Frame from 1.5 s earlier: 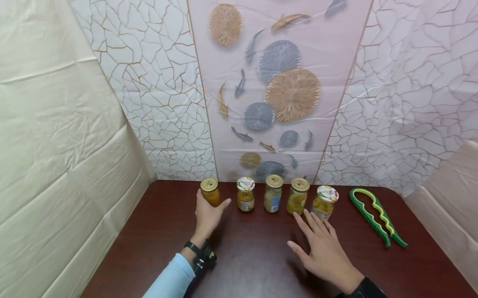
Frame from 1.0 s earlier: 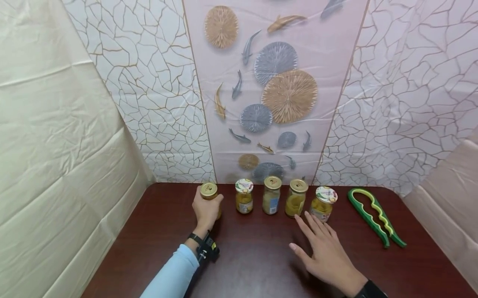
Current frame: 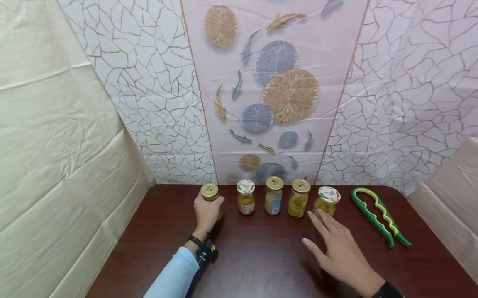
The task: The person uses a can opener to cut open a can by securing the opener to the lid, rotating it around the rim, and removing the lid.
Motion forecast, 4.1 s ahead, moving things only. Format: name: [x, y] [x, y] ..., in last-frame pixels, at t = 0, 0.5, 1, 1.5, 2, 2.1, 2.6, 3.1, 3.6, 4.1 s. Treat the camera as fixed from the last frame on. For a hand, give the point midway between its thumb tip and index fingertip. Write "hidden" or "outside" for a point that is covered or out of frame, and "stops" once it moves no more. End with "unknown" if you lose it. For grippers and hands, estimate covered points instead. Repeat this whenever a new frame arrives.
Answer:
glass jar of orange food: [212, 203] [213, 203] [213, 203] [215, 208] [226, 228] [226, 230] [229, 237] [227, 241] stops
gold metal jar lid: [210, 190] [210, 189] [210, 190] [212, 193] [221, 211] [222, 214] [224, 221] [222, 225] stops
green and yellow jar opener: [379, 215] [379, 215] [378, 214] [380, 216] [379, 215] [378, 215] [378, 215] [382, 214] [393, 206] [379, 194]
left hand: [223, 192] [222, 192] [222, 193] [226, 197] [240, 217] [240, 220] [245, 228] [243, 232] stops
right hand: [309, 225] [365, 214] [379, 216] [381, 224] [380, 226] [380, 226] [380, 226] [387, 224] [394, 217] [387, 214]

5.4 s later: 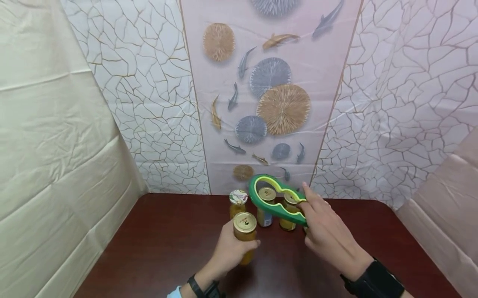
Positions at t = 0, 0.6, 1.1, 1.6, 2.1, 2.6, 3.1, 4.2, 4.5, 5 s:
glass jar of orange food: [246, 239] [251, 231] [253, 235] [254, 238] [252, 239] [252, 242] [252, 247] [252, 256] [253, 256] [241, 256]
gold metal jar lid: [245, 222] [251, 212] [254, 212] [255, 215] [254, 216] [254, 220] [254, 226] [255, 233] [256, 231] [271, 221]
green and yellow jar opener: [288, 204] [266, 206] [263, 213] [263, 215] [262, 217] [262, 220] [263, 226] [263, 232] [265, 232] [278, 221]
left hand: [262, 231] [267, 217] [269, 217] [270, 220] [270, 223] [272, 227] [273, 233] [275, 238] [276, 240] [260, 253]
right hand: [308, 213] [289, 215] [282, 218] [280, 219] [278, 219] [274, 217] [276, 223] [276, 229] [277, 227] [291, 219]

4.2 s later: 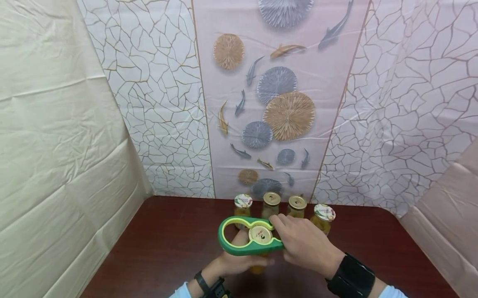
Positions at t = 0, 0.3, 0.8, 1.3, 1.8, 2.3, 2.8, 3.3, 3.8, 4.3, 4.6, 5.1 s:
glass jar of orange food: [258, 258] [259, 258] [247, 258] [233, 259] [232, 260] [231, 260] [225, 255] [220, 253] [218, 250] [218, 239] [217, 235] [215, 229]
gold metal jar lid: [261, 235] [262, 234] [276, 224] [285, 222] [283, 223] [285, 224] [288, 224] [289, 226] [288, 228] [286, 229] stops
green and yellow jar opener: [269, 235] [270, 235] [283, 224] [291, 223] [290, 224] [291, 224] [294, 225] [295, 225] [294, 228] [292, 229] stops
left hand: [280, 241] [281, 242] [265, 255] [251, 258] [250, 258] [249, 258] [244, 249] [238, 244] [236, 240] [233, 232] [231, 227] [229, 222]
right hand: [281, 232] [283, 230] [296, 223] [304, 220] [302, 221] [304, 222] [306, 222] [307, 222] [305, 223] [303, 224] [303, 225] [303, 228]

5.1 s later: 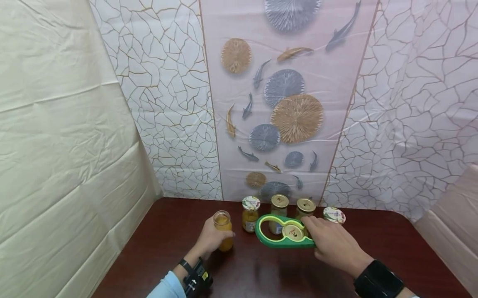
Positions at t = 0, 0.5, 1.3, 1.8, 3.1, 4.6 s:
glass jar of orange food: [223, 231] [222, 224] [221, 220] [221, 218] [221, 215] [221, 214]
gold metal jar lid: [293, 233] [289, 234] [287, 237] stops
left hand: [236, 224] [234, 218] [234, 213] [234, 212] stops
right hand: [311, 231] [308, 230] stops

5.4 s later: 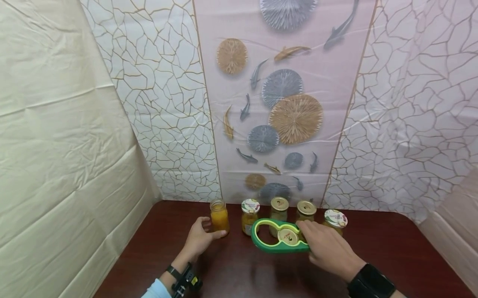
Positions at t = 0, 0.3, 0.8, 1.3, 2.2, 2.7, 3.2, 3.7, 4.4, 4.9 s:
gold metal jar lid: [288, 238] [289, 238] [287, 241] [288, 243] [278, 242] [277, 245] [271, 242] [264, 243] [233, 258] [220, 266]
green and yellow jar opener: [295, 238] [296, 238] [294, 242] [295, 243] [285, 243] [284, 246] [287, 242] [290, 243] [293, 243] [293, 247]
left hand: [222, 223] [223, 237] [236, 246] [249, 246] [279, 230] [279, 233] [274, 233] [269, 237] [247, 256] [229, 265]
right hand: [307, 231] [309, 233] [307, 235] [308, 237] [295, 235] [295, 238] [301, 236] [304, 238] [306, 238] [308, 242]

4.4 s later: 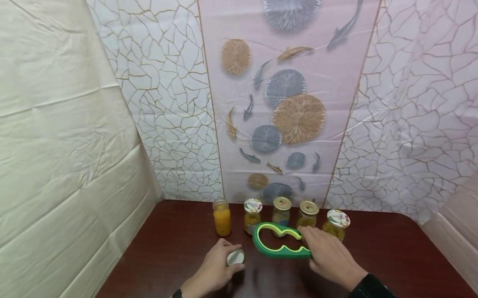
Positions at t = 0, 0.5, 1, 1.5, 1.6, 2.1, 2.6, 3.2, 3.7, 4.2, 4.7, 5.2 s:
gold metal jar lid: [235, 257] [223, 265] [221, 266] [220, 269] [221, 270] [220, 269] [220, 269] [225, 256] [221, 246] stops
green and yellow jar opener: [295, 243] [296, 247] [300, 253] [298, 245] [298, 244] [298, 243] [299, 240] [298, 242] [299, 243] [298, 244] [299, 245] [301, 236]
left hand: [249, 255] [232, 264] [228, 269] [227, 272] [227, 273] [227, 274] [226, 272] [229, 257] [228, 247] stops
right hand: [309, 238] [311, 242] [319, 257] [317, 250] [317, 251] [316, 250] [317, 247] [319, 250] [320, 252] [318, 252] [318, 254] [319, 246]

